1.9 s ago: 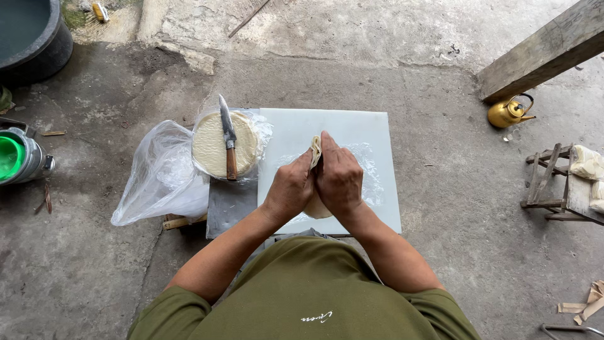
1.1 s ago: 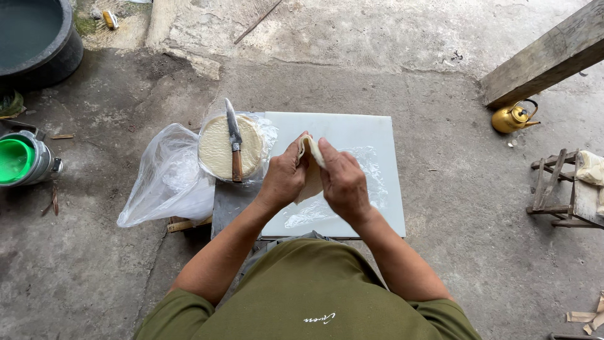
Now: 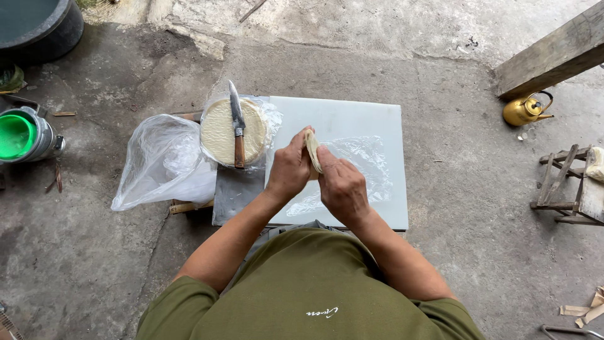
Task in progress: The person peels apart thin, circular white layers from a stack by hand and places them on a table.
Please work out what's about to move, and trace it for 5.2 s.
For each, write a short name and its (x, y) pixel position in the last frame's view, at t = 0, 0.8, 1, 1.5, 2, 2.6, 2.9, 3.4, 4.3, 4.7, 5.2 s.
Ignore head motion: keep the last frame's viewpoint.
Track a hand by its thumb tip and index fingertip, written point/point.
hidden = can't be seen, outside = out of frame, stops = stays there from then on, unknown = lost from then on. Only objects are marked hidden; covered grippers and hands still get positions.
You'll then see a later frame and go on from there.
small stack of round wrappers: (312, 156) (328, 179) (326, 185) (323, 174) (324, 177) (316, 180) (312, 180) (315, 181) (316, 184) (316, 180) (312, 195)
thin bunch of round wrappers: hidden hidden hidden hidden hidden hidden (356, 188) (422, 200) (318, 188) (317, 186) (361, 156)
left hand: (312, 145)/(310, 126) (310, 167)/(308, 147) (311, 175)/(304, 161) (322, 186)/(311, 167) (309, 175)/(305, 169) (305, 183)/(300, 177) (301, 184)/(295, 177) (301, 183)/(296, 177) (288, 175)/(290, 181) (287, 181)/(284, 178) (285, 177)/(284, 178)
right hand: (323, 164)/(323, 142) (337, 160)/(337, 154) (333, 164)/(331, 161) (318, 169)/(316, 173) (317, 177)/(317, 182) (326, 179)/(322, 177) (368, 189)/(367, 185) (433, 187)/(432, 183) (338, 189)/(339, 191) (337, 189)/(337, 187) (361, 155)/(360, 153)

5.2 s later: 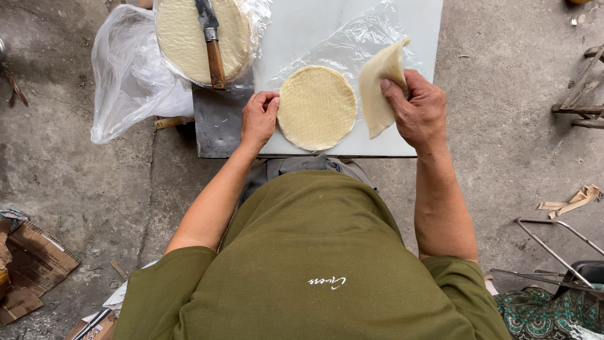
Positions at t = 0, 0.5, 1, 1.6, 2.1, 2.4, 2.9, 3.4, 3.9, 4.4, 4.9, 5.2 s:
thin bunch of round wrappers: (382, 87) (321, 94) (319, 116) (352, 105) (362, 122) (374, 139) (429, 153) (453, 125) (384, 36) (221, 12) (219, 25) (219, 25)
single thin round wrapper: hidden hidden hidden hidden (313, 101) (317, 109) (319, 108) (320, 119) (314, 122) (295, 129) (281, 123) (278, 118)
clear plastic sheet: (349, 47) (349, 47) (349, 47) (349, 47) (349, 47) (349, 47) (349, 47) (349, 47) (349, 47) (349, 47) (316, 62) (334, 63)
left hand: (278, 98)/(277, 98) (281, 101)/(277, 102) (304, 98)/(310, 92) (328, 138)/(329, 106) (297, 96)/(288, 80) (296, 100)/(286, 87) (291, 96)/(282, 85) (295, 113)/(283, 100) (291, 117)/(279, 102) (273, 120)/(261, 104) (256, 122)/(244, 105) (253, 121)/(241, 104)
right hand: (382, 86)/(381, 81) (322, 132)/(316, 125) (316, 154)/(314, 136) (367, 117)/(353, 111) (393, 127)/(381, 117) (407, 146)/(398, 136) (463, 159)/(453, 147) (486, 137)/(476, 127) (404, 35)/(396, 32) (242, 50)/(219, 40) (318, 95)/(329, 65) (301, 73)/(303, 48)

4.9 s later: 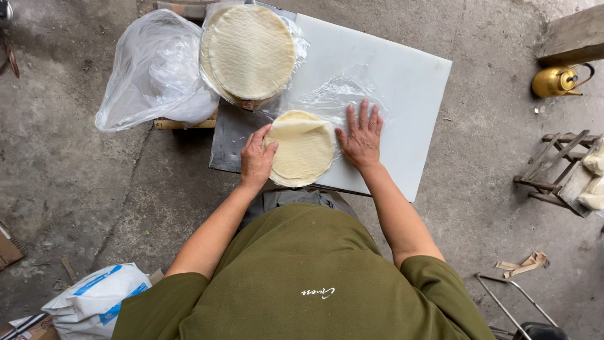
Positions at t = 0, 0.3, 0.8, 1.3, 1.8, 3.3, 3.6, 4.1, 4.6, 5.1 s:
single thin round wrapper: (300, 149) (300, 144) (303, 153) (389, 165) (392, 150) (391, 146) (393, 146) (392, 140) (397, 138) (390, 146)
clear plastic sheet: (340, 99) (357, 105) (364, 108) (364, 108) (348, 94) (341, 78) stops
left hand: (276, 144)/(269, 126) (274, 142)/(267, 125) (288, 144)/(290, 134) (378, 142)/(382, 125) (346, 75)/(341, 74) (371, 114)/(384, 104) (382, 114)/(387, 103) (362, 121)/(372, 108) (368, 138)/(373, 131) (282, 134)/(265, 115)
right hand: (337, 129)/(351, 104) (327, 107)/(335, 86) (306, 144)/(310, 139) (410, 148)/(409, 147) (418, 139)/(419, 140) (409, 160)/(409, 166) (410, 163)/(409, 169) (408, 163)/(407, 170) (414, 149)/(419, 150) (363, 134)/(368, 127)

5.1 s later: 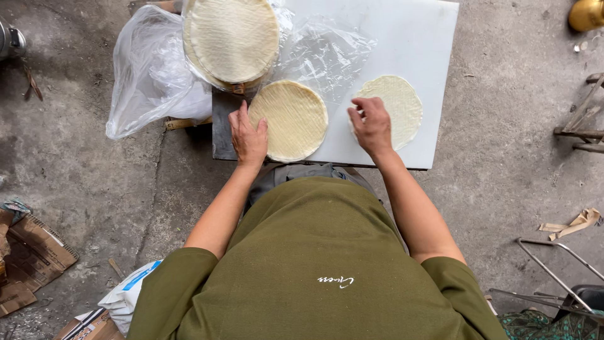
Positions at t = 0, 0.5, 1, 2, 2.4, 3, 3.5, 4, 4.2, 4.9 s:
small stack of round wrappers: (289, 121) (281, 128) (282, 128) (266, 130) stops
thin bunch of round wrappers: (233, 35) (233, 35) (233, 35) (266, 102) (277, 122) (268, 131) (271, 117) (266, 120) (267, 122) (281, 126)
left hand: (266, 120)/(245, 102) (255, 120)/(251, 113) (258, 124)/(254, 113) (216, 129)/(234, 105) (249, 125)/(251, 116) (244, 129)/(255, 130) (265, 131)/(269, 130) (259, 119)/(265, 118) (256, 117)/(262, 113) (271, 115)/(268, 110)
right hand: (350, 110)/(354, 102) (300, 104)/(300, 98) (278, 92)/(278, 73) (266, 102)/(260, 90) (291, 109)/(290, 93) (251, 135)/(254, 128) (261, 126)/(267, 124) (270, 128)/(273, 125) (285, 112)/(284, 112) (277, 117)/(282, 115)

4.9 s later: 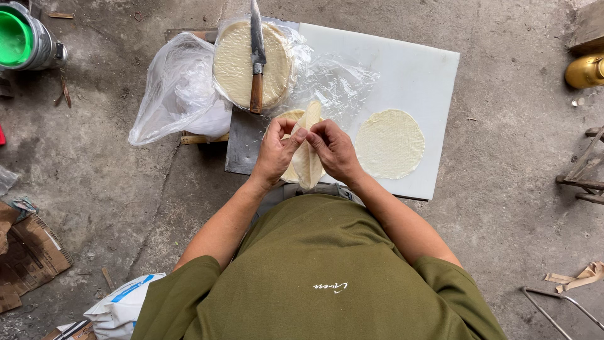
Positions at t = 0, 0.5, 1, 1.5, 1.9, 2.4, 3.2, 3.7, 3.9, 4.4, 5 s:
thin bunch of round wrappers: (309, 146) (310, 131) (312, 140) (324, 134) (322, 144) (308, 125) (277, 122) (269, 133) (270, 135) (272, 133) (277, 135)
single thin round wrapper: hidden hidden hidden hidden hidden (361, 118) (393, 144) (391, 141) (390, 141) (387, 136) (383, 135)
left hand: (305, 133)/(301, 130) (312, 129)/(309, 129) (317, 130)/(312, 118) (321, 132)/(322, 129) (323, 119)/(323, 124) (278, 108)/(281, 113) (252, 104)/(257, 105) (248, 113)/(252, 115) (252, 115)/(256, 117) (254, 113)/(258, 115) (262, 114)/(266, 115)
right hand: (309, 136)/(312, 135) (318, 124)/(319, 116) (319, 131)/(322, 127) (332, 122)/(335, 110) (344, 117)/(344, 115) (401, 109)/(392, 109) (362, 142)/(372, 137) (360, 146)/(363, 145) (359, 144)/(362, 142) (371, 150)/(373, 144) (356, 160)/(360, 158)

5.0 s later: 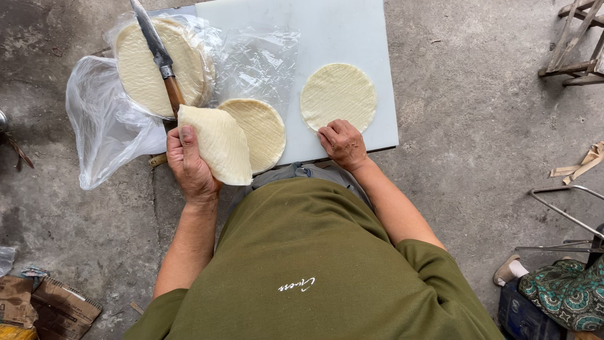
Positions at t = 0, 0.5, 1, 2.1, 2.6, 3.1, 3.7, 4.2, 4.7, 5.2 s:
thin bunch of round wrappers: (218, 143) (222, 144) (252, 127) (266, 132) (253, 132) (257, 127) (261, 125) (257, 135) (277, 153) (260, 144)
single thin round wrapper: (338, 100) (340, 101) (350, 108) stops
single thin round wrapper: hidden hidden hidden hidden hidden hidden hidden (295, 117) (299, 157) (311, 131)
left hand: (185, 130)/(193, 128) (193, 130)/(202, 130) (237, 127)/(249, 126) (255, 139)/(252, 122) (248, 131)/(254, 128) (260, 149)/(260, 133) (257, 137)/(260, 131) (230, 122)/(239, 124) (274, 139)/(263, 123) (240, 135)/(241, 129)
right hand: (320, 135)/(323, 132) (318, 138)/(323, 136) (262, 150)/(256, 135) (280, 122)/(276, 126) (272, 133)/(271, 128) (269, 112)/(267, 116) (267, 128)/(269, 105) (308, 103)/(306, 103) (287, 127)/(290, 121) (324, 100)/(327, 99)

